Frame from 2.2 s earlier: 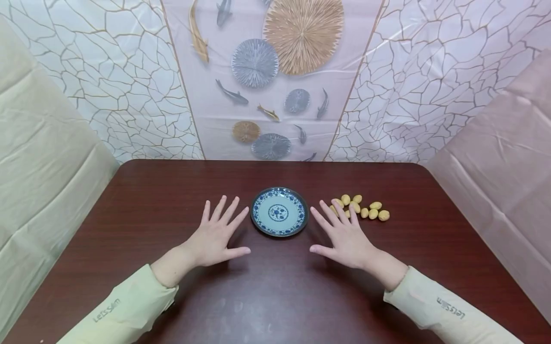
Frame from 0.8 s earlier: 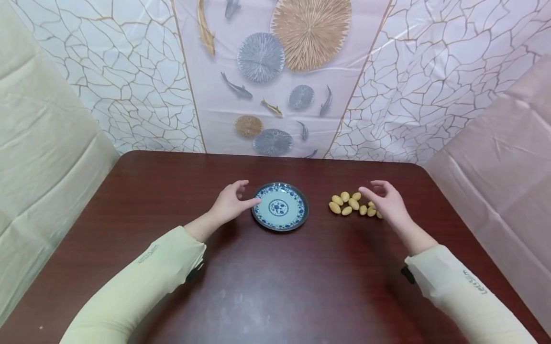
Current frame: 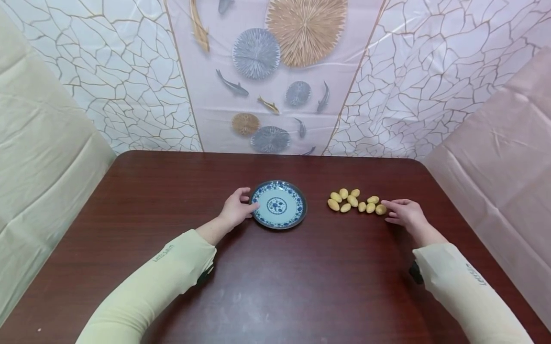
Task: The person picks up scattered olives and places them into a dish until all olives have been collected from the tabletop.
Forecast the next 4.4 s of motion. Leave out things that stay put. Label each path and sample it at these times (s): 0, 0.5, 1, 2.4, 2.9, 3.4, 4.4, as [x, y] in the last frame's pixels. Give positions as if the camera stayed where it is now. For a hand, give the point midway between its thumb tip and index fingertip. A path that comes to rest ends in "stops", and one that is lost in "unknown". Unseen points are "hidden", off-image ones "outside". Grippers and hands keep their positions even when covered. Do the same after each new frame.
yellow olive: [381, 209] [379, 210] [381, 209] [343, 182] [313, 185] [284, 200] [268, 214]
right hand: [389, 201] [383, 203] [384, 204] [348, 177] [320, 180] [290, 196] [273, 210]

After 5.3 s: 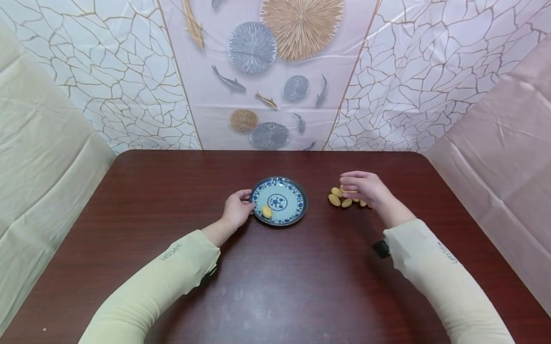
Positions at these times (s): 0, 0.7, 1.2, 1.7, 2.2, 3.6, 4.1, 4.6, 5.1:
yellow olive: [372, 203] [372, 203] [372, 203] [370, 203] [371, 200] [323, 178] [292, 187] [273, 195] [266, 197]
right hand: [345, 178] [381, 189] [376, 197] [372, 198] [377, 196] [331, 174] [298, 183] [279, 191] [272, 194]

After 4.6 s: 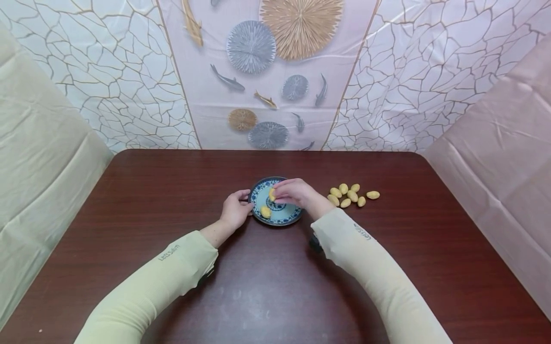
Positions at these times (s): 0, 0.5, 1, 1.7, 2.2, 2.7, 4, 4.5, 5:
right hand: [278, 191] [271, 194] [269, 195] [299, 179] [341, 166] [374, 174] [376, 190] [373, 192] unknown

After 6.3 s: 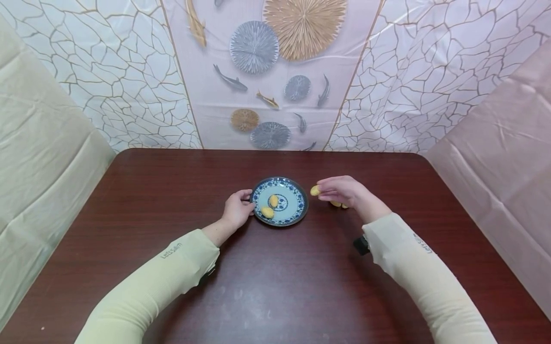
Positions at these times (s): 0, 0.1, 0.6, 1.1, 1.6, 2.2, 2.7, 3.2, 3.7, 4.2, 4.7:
yellow olive: [315, 190] [312, 192] [292, 201] [282, 208] stops
right hand: [323, 185] [319, 187] [298, 196] [287, 204] [284, 208] [298, 193] [328, 181] [356, 183] [365, 191] [364, 198] [363, 198]

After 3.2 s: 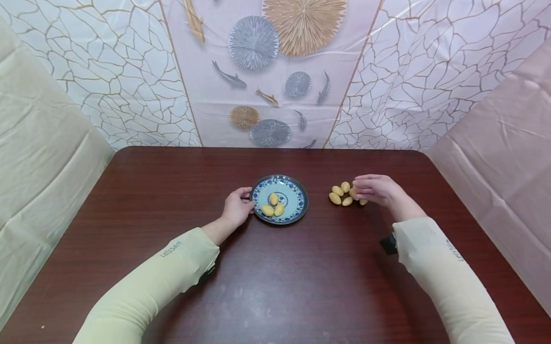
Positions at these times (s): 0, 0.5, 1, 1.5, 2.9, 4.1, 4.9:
yellow olive: [362, 202] [362, 202] [362, 202] [363, 200] [345, 183] [298, 193] [286, 201]
right hand: [356, 181] [366, 189] [365, 196] [364, 196] [349, 181] [303, 190] [291, 199]

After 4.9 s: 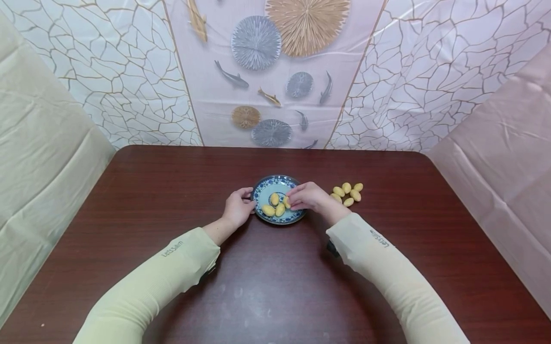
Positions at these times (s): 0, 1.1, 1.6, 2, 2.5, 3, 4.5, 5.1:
yellow olive: [356, 195] [356, 195] [356, 195] [356, 195] [356, 195] [355, 195] [327, 186] [307, 192]
right hand: [292, 199] [333, 175] [357, 180] [362, 186] [358, 192] [358, 193] [334, 183] [313, 188]

